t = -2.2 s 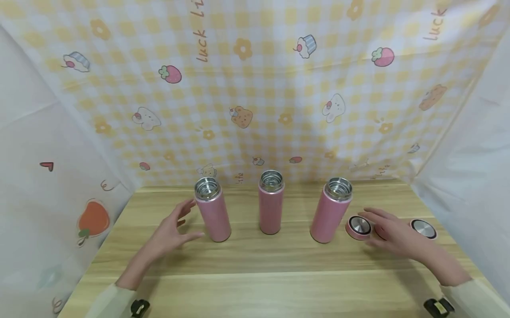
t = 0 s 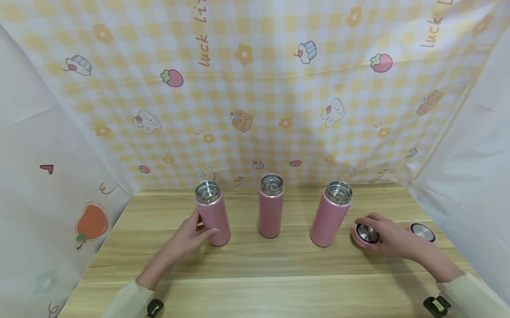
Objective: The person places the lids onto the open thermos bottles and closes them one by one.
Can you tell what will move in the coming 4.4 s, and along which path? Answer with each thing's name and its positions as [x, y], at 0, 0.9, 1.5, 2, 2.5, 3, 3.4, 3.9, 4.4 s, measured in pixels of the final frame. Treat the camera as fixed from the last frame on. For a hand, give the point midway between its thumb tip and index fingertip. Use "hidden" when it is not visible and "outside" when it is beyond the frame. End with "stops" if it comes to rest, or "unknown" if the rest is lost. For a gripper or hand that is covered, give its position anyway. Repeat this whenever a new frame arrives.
pink thermos lid with steel top: [366, 235] [364, 248] [353, 255] [338, 256] [328, 258] [321, 256] [311, 255] [297, 257] [290, 257]
right hand: [358, 236] [356, 251] [346, 258] [330, 261] [322, 262] [314, 261] [303, 261] [288, 263] [281, 262]

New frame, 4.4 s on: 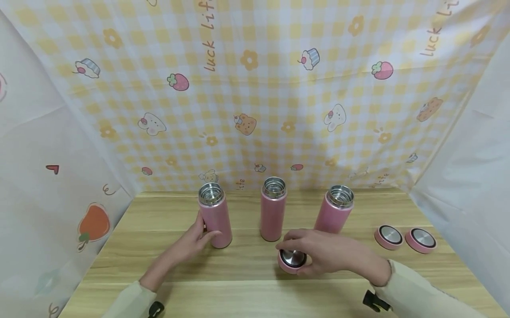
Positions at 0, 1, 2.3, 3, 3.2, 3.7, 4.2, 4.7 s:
pink thermos lid with steel top: [292, 259] [275, 249] [259, 232] [251, 223] [248, 220] [242, 212] stops
right hand: [283, 264] [267, 254] [250, 237] [240, 227] [236, 224] [229, 214] [230, 212] [231, 210]

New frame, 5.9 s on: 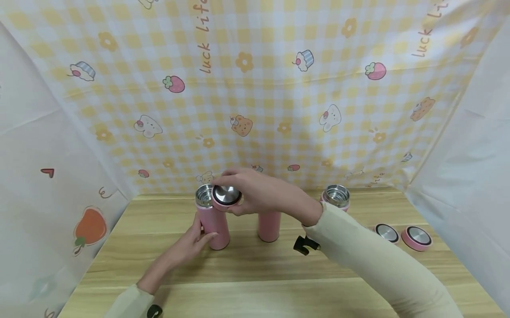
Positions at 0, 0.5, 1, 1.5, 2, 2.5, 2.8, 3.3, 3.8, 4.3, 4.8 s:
pink thermos lid with steel top: [226, 196] [218, 190] [210, 189] [205, 188] [204, 190] stops
right hand: [212, 200] [206, 195] [198, 195] [196, 196] [195, 198] [196, 200] [196, 199] [193, 198] [194, 196] stops

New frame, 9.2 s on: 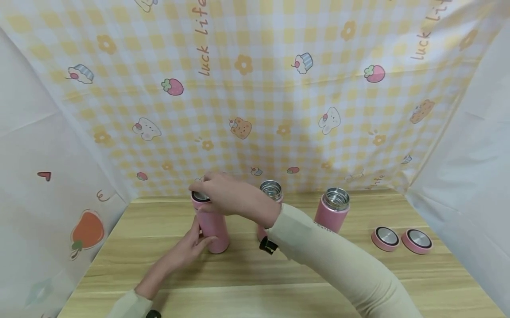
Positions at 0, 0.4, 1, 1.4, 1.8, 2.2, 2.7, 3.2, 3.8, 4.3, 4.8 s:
right hand: [189, 202] [194, 202] [194, 202] [192, 204] [194, 205] [194, 199] [199, 202] [201, 197] [200, 199] [195, 201] [200, 198]

